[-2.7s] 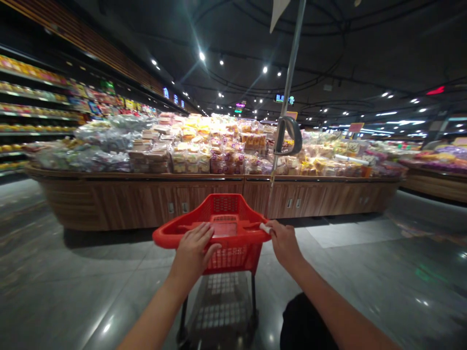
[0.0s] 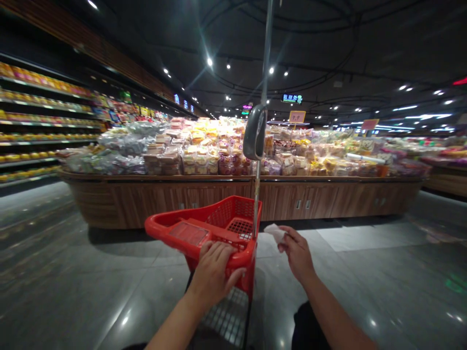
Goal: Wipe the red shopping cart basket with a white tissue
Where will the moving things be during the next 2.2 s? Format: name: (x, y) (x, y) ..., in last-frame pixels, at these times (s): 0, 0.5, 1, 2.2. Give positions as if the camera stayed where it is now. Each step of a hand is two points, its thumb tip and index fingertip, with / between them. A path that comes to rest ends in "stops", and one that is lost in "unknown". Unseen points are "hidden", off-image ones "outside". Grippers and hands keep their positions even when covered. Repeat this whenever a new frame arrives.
red shopping cart: (217, 236) (222, 237) (235, 242) (258, 256)
white tissue: (274, 232) (258, 242) (259, 246) (247, 229)
left hand: (241, 268)/(238, 254) (235, 276)/(230, 260) (228, 274)/(222, 258) (228, 254)/(223, 248)
right hand: (280, 236)/(273, 231) (260, 244)/(251, 241) (257, 250)/(253, 242) (254, 236)/(240, 231)

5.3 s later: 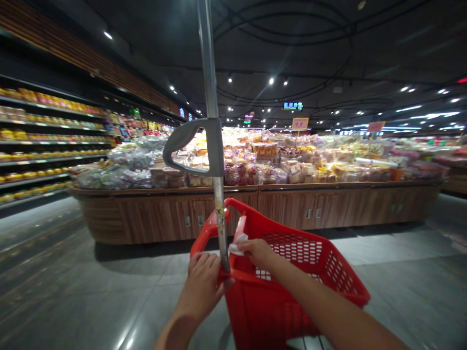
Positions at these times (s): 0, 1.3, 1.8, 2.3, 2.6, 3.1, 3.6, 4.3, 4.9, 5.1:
red shopping cart: (274, 277) (309, 304) (309, 304) (309, 304) (309, 304) (309, 304) (309, 304) (285, 272) stops
white tissue: hidden hidden outside outside outside outside (271, 349) (259, 282) (246, 276) (282, 282)

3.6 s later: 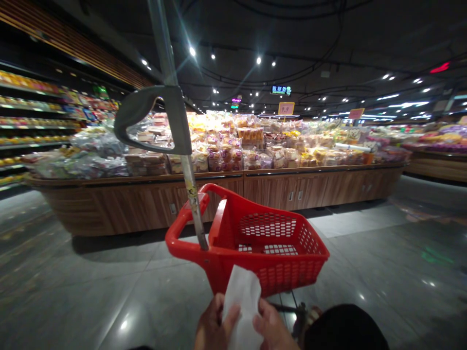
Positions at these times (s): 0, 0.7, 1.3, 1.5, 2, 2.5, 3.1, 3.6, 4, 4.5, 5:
red shopping cart: (252, 245) (252, 242) (251, 242) (250, 243) (251, 240) (248, 244) (247, 244) (245, 238) (242, 239) (231, 239) (227, 238)
white tissue: (243, 305) (237, 255) (224, 252) (258, 254) (245, 254) (261, 258) (278, 253) (255, 251) (283, 252) (278, 258) (283, 261)
left hand: (241, 305)/(236, 313) (209, 248)/(203, 247) (206, 249)/(202, 247) (206, 248)/(201, 247) (209, 252)/(199, 248) (207, 252)/(197, 248) (208, 248)/(198, 246) (236, 265)/(238, 250) (234, 250)/(232, 249) (217, 246)/(215, 245) (214, 245)/(212, 243)
right hand: (255, 323)/(239, 306) (248, 275)/(233, 251) (234, 274)/(227, 245) (265, 274)/(255, 246) (245, 278)/(242, 246) (263, 271)/(255, 249) (281, 267)/(275, 244) (258, 275)/(252, 246) (283, 270)/(278, 245) (279, 278)/(274, 252) (289, 284)/(282, 254)

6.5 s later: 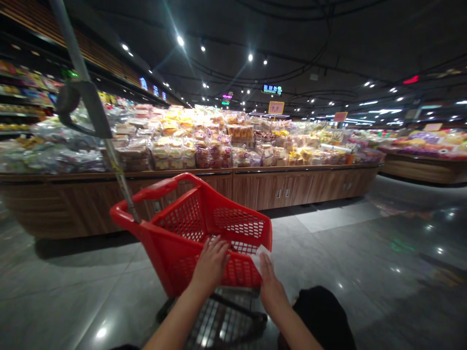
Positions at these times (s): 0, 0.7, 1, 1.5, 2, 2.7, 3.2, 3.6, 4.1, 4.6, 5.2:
red shopping cart: (204, 236) (193, 239) (192, 239) (193, 240) (193, 243) (196, 240) (196, 241) (194, 239) (196, 239) (200, 239) (204, 241)
white tissue: hidden (241, 273) (248, 260) (246, 263) (252, 254) (245, 263) (249, 251) (240, 265) (233, 277) (230, 280) (232, 285)
left hand: (225, 253)/(229, 246) (223, 259)/(223, 265) (221, 260)/(221, 265) (218, 264)/(219, 268) (211, 270)/(211, 278) (205, 266)/(204, 274) (201, 270)/(203, 273) (231, 283)/(227, 292) (222, 291)/(220, 295) (218, 294)/(215, 300) (212, 300)/(206, 308)

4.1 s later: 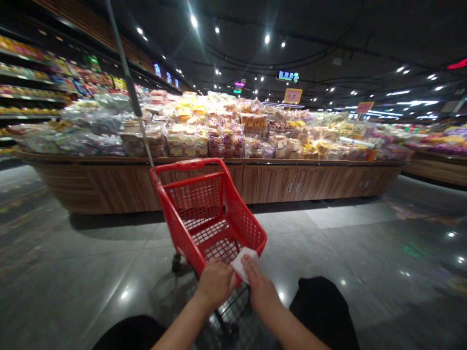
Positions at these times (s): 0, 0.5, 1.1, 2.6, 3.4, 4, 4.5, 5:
red shopping cart: (209, 224) (213, 224) (217, 226) (218, 229) (218, 234) (220, 235) stops
white tissue: (244, 262) (241, 265) (242, 269) (242, 265) (242, 249) stops
left hand: (234, 273)/(232, 277) (230, 276)/(227, 281) (224, 281)/(218, 287) (231, 276)/(218, 281) (221, 291)/(205, 292) (216, 295)/(200, 294) (210, 295)/(195, 293) (205, 297)/(191, 294)
right hand: (260, 281)/(245, 254) (253, 284)/(239, 259) (255, 292)/(239, 265) (258, 279)/(239, 260) (254, 259)/(239, 243) (249, 256)/(240, 245) (248, 259)/(239, 252) (249, 260)/(238, 250)

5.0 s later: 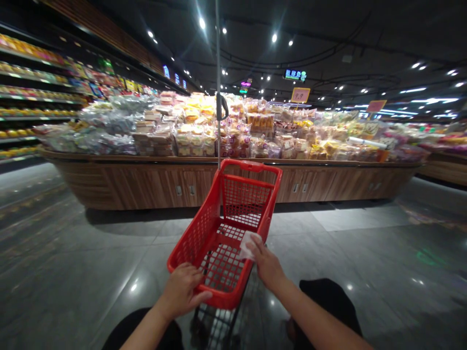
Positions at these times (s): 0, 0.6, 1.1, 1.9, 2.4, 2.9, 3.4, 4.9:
red shopping cart: (228, 234) (227, 230) (226, 231) (220, 236) (219, 238) (217, 240) (218, 240) (213, 242)
white tissue: (249, 246) (238, 255) (234, 256) (250, 233) (252, 233) (236, 245) (246, 238) (267, 216)
left hand: (213, 293)/(199, 289) (235, 274)/(230, 277) (221, 276)/(218, 282) (205, 288)/(202, 295) (202, 287)/(198, 298) (214, 265)/(210, 272) (211, 266)/(206, 272) (191, 265)/(189, 267)
right hand: (255, 259)/(245, 248) (246, 271)/(234, 254) (249, 269)/(232, 249) (254, 245)/(244, 230) (252, 244)/(244, 233) (243, 255)/(233, 240) (251, 246)/(241, 233) (273, 232)/(262, 211)

